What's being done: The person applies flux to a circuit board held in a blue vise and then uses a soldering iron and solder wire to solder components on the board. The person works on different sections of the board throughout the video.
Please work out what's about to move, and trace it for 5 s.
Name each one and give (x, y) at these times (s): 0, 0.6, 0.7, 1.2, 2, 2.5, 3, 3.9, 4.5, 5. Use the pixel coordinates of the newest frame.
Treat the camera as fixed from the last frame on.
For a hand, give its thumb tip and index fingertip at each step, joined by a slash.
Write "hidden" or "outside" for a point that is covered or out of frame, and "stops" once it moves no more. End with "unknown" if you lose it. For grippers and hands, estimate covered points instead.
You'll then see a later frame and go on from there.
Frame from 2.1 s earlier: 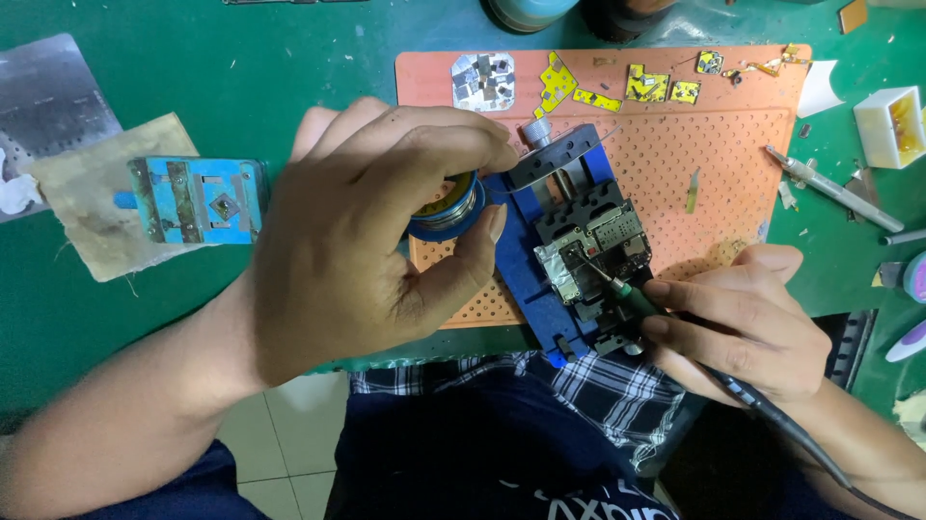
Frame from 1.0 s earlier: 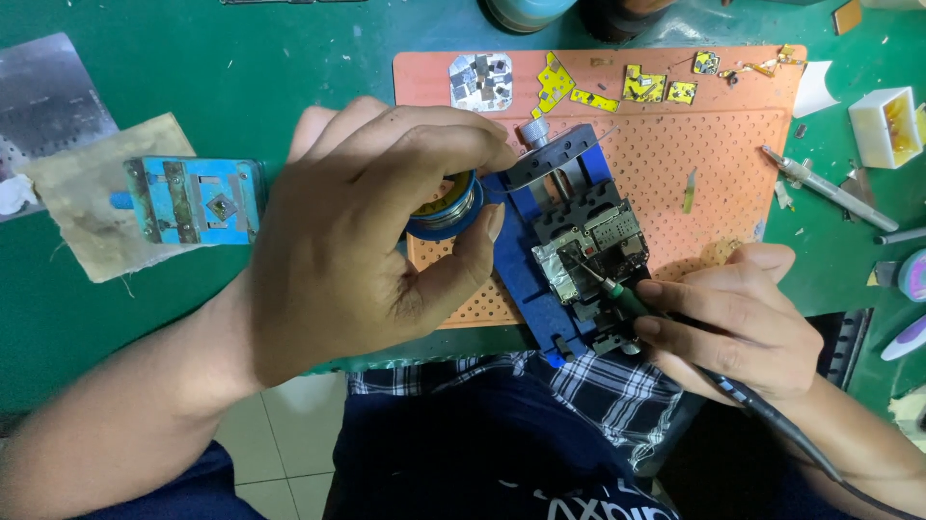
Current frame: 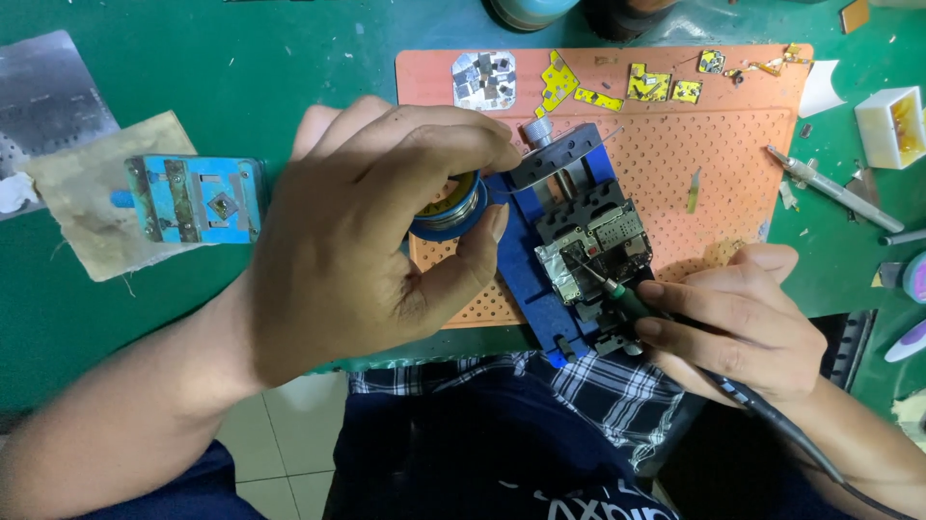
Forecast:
blue spool of solder wire: (447, 204) (448, 202) (448, 203) (447, 204) (311, 230) outside outside outside outside hidden
soldering iron with green grip: (668, 328) (671, 330) (671, 330) (669, 329) (745, 339) (747, 369) (839, 364) (734, 375) (668, 361) (658, 355)
blue vise holding a circuit board: (570, 246) (570, 246) (570, 246) (570, 246) (570, 246) (570, 246) (604, 299) (619, 239) (605, 239) (599, 242)
left hand: (505, 210)/(512, 161) (502, 210)/(510, 158) (502, 209)/(510, 158) (502, 207)/(509, 160) (291, 387)/(316, 241) outside (532, 337)/(688, 211) (605, 308)/(588, 153) (546, 312)/(584, 186) (623, 327)/(595, 166)
right hand: (644, 341)/(641, 330) (644, 349)/(645, 332) (643, 350)/(644, 332) (644, 342)/(642, 329) (700, 334)/(724, 303) (707, 357)/(727, 331) (803, 353)/(811, 318) (708, 393)/(723, 357) (638, 359)/(662, 338) (631, 352)/(642, 330)

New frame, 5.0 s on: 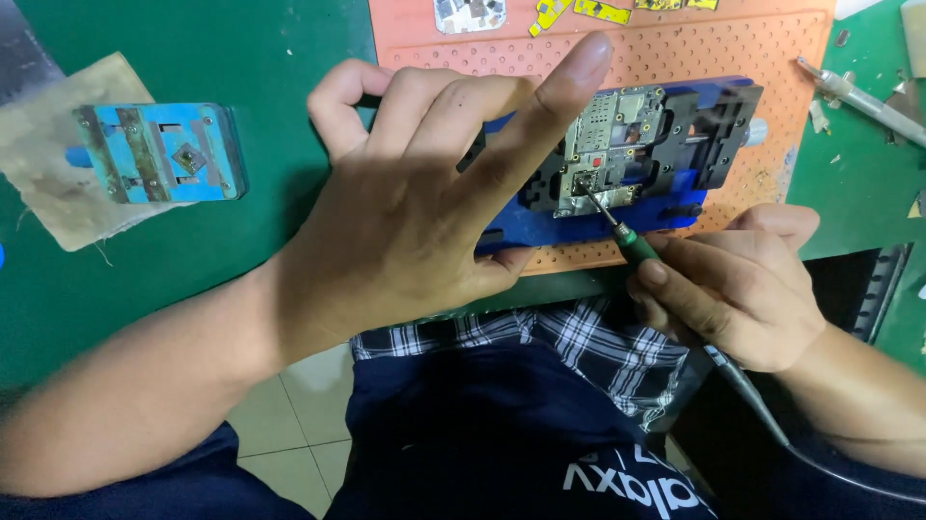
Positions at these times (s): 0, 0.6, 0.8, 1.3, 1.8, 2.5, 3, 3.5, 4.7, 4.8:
left hand: (634, 262)/(596, 55) (563, 255)/(586, 69) (582, 245)/(588, 70) (583, 237)/(586, 76) (607, 229)/(588, 80) (613, 229)/(584, 84) (577, 236)/(586, 85) (605, 254)/(587, 85) (573, 246)/(584, 92) (590, 251)/(585, 89)
right hand: (643, 294)/(656, 267) (645, 286)/(641, 256) (637, 287)/(645, 269) (639, 290)/(647, 269) (640, 284)/(646, 268) (635, 286)/(642, 271) (634, 282)/(645, 269) stops

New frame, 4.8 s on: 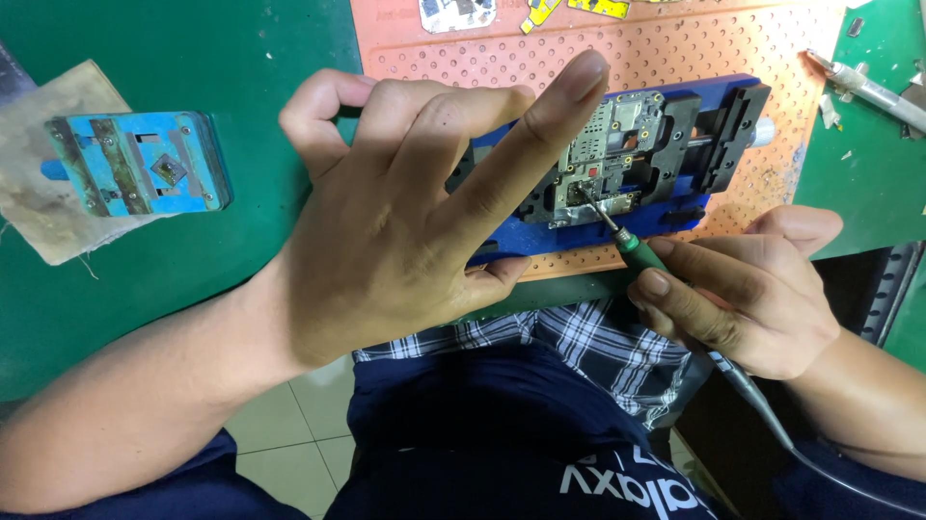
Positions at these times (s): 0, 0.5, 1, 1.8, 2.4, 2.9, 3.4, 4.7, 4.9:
soldering iron with green grip: (676, 299) (679, 298) (683, 299) (684, 307) (678, 301) (679, 300) (788, 319) (812, 348) (869, 303)
blue vise holding a circuit board: (602, 168) (605, 169) (604, 170) (602, 170) (603, 169) (600, 169) (592, 216) (618, 279) (633, 257)
left hand: (588, 255)/(579, 90) (567, 249)/(576, 95) (537, 242)/(574, 95) (532, 242)/(571, 99) (543, 245)/(572, 96) (532, 243)/(565, 95) (560, 287)/(564, 114) (478, 365)/(638, 189) (538, 365)/(619, 181)
right hand: (643, 287)/(650, 280) (649, 294)/(658, 277) (655, 298)/(661, 276) (652, 301)/(657, 285) (653, 302)/(658, 276) (657, 304)/(662, 273) (750, 314)/(765, 272) (792, 393)/(800, 317) (841, 341)/(866, 252)

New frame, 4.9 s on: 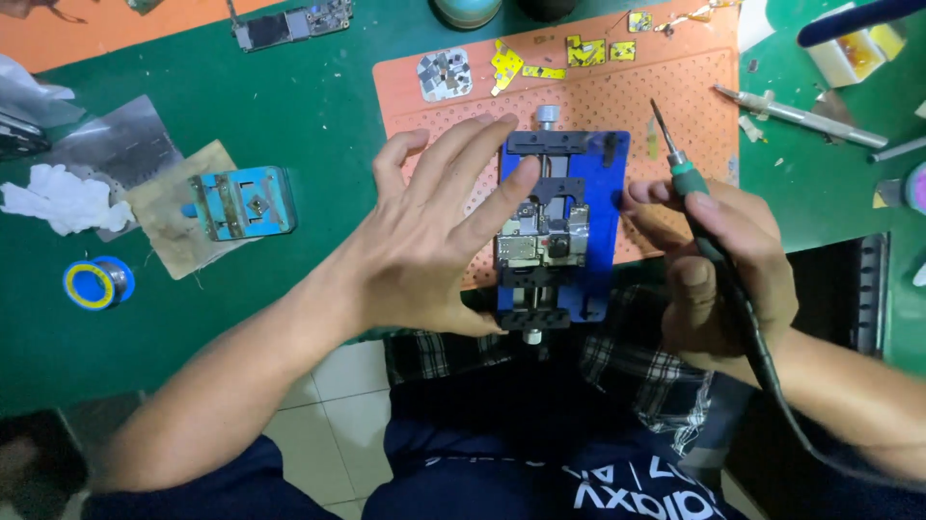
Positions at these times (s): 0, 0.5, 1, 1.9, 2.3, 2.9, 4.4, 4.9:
soldering iron with green grip: (708, 238) (685, 217) (700, 229) (754, 305) (811, 305) (666, 287) (646, 287) (647, 289)
blue vise holding a circuit board: (558, 230) (536, 232) (537, 220) (538, 245) (526, 282) (538, 187) stops
left hand: (523, 340)/(524, 172) (536, 364)/(481, 182) (530, 337)/(488, 169) (450, 185)/(618, 140) (438, 318)/(559, 172) (486, 224)/(474, 102) (465, 206)/(488, 117) (466, 203)/(490, 114)
right hand: (697, 268)/(699, 205) (680, 248)/(672, 179) (696, 273)/(679, 204) (794, 355)/(720, 282) (856, 347)/(813, 308) (631, 296)/(645, 269) (620, 287)/(615, 264) (619, 287)/(619, 271)

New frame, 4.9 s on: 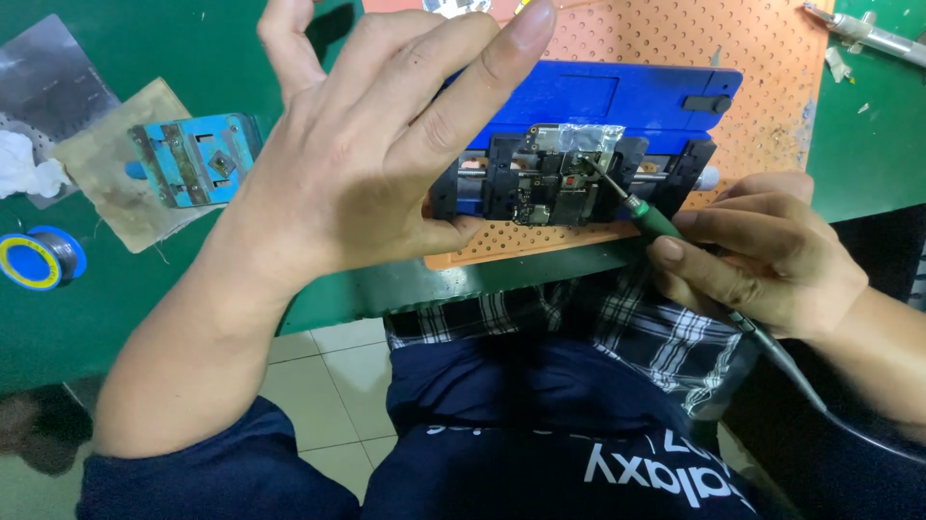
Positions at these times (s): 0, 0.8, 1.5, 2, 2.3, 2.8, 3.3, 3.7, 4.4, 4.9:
soldering iron with green grip: (696, 269) (690, 267) (688, 267) (714, 288) (700, 273) (690, 269) (715, 272) (695, 276) (689, 276) (687, 274)
left hand: (478, 161)/(527, 40) (465, 154)/(525, 42) (469, 155)/(528, 42) (460, 148)/(521, 44) (474, 136)/(525, 38) (490, 135)/(527, 37) (491, 136)/(525, 33) (468, 135)/(520, 33) (471, 138)/(517, 36) (465, 127)/(520, 35)
right hand: (660, 264)/(664, 246) (657, 263)/(656, 245) (656, 260)/(654, 247) (668, 283)/(675, 260) (665, 278)/(664, 239) (657, 271)/(658, 239) (675, 275)/(696, 244) (660, 278)/(655, 249) (659, 269)/(659, 249) (661, 265)/(659, 247)

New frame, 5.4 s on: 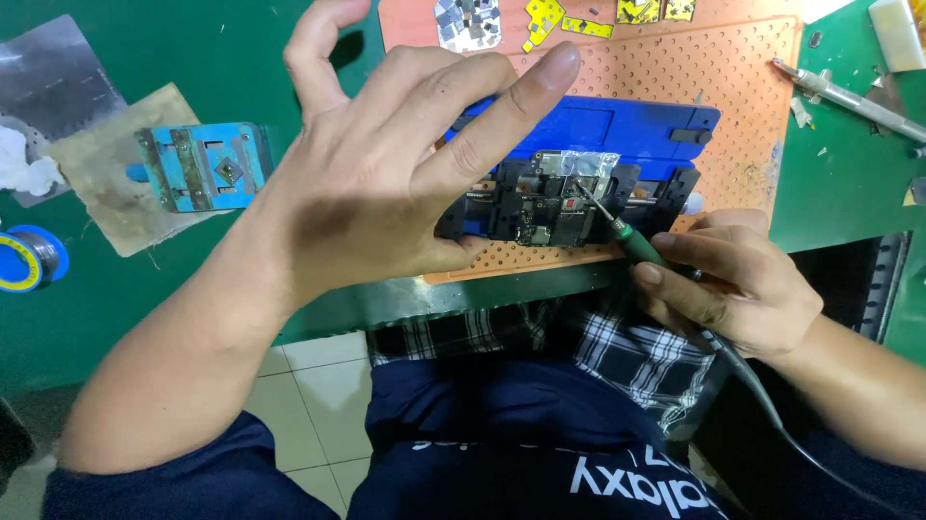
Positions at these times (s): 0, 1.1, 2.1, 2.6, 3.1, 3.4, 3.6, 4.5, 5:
left hand: (492, 169)/(548, 75) (504, 178)/(549, 69) (486, 143)/(554, 71) (475, 149)/(554, 73) (490, 158)/(554, 79) (495, 177)/(560, 77) (483, 152)/(560, 84) (496, 167)/(562, 90) (483, 137)/(563, 90)
right hand: (648, 282)/(650, 263) (647, 275)/(654, 247) (652, 285)/(665, 258) (653, 282)/(663, 258) (644, 293)/(657, 263) (636, 283)/(655, 258) (645, 292)/(655, 265) (658, 294)/(668, 255) (664, 294)/(671, 253)

